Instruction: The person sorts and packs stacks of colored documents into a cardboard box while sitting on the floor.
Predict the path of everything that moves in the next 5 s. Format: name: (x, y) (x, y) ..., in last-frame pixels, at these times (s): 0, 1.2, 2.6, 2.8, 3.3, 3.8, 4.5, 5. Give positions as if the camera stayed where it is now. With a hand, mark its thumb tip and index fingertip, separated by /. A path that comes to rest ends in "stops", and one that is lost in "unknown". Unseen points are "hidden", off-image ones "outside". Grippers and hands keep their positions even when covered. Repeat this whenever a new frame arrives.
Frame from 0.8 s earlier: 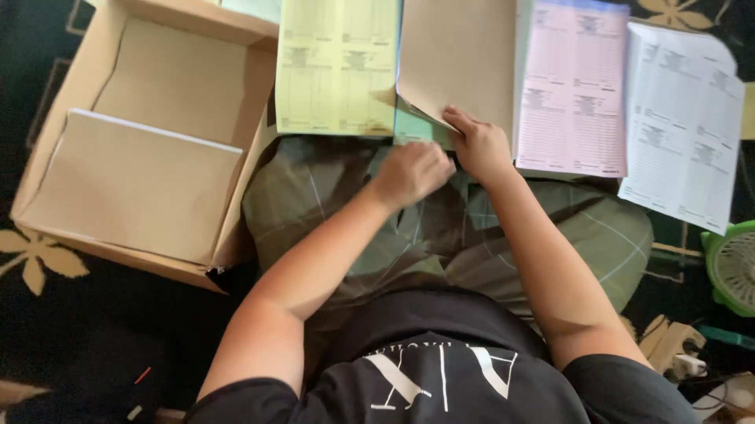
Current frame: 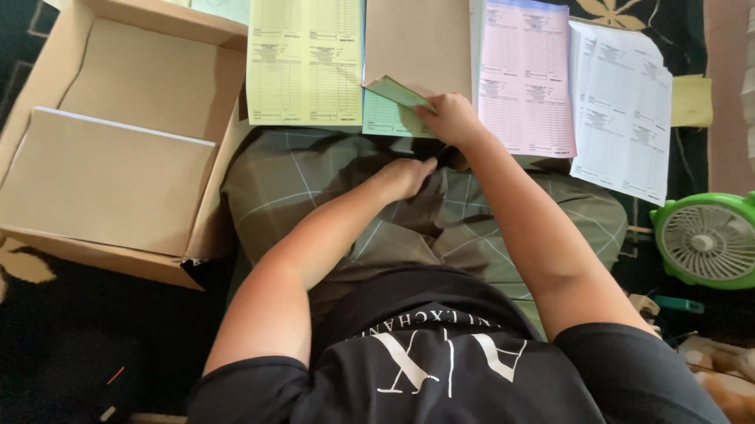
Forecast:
brown-covered stack of collated forms: (418, 49) (430, 51) (301, 19) (297, 22) outside (693, 96) (646, 122) (647, 115)
left hand: (418, 179)/(436, 169) (418, 198)/(395, 208) (278, 116)/(268, 101) (271, 97)/(257, 104) (407, 95)/(412, 84) (584, 163)/(589, 167) (598, 155)/(583, 161) (602, 161)/(593, 161)
right hand: (417, 111)/(425, 113) (420, 124)/(408, 105) (320, 80)/(307, 69) (314, 95)/(300, 81) (463, 33)/(457, 54) (717, 142)/(701, 105) (632, 184)/(633, 154) (633, 186)/(631, 155)

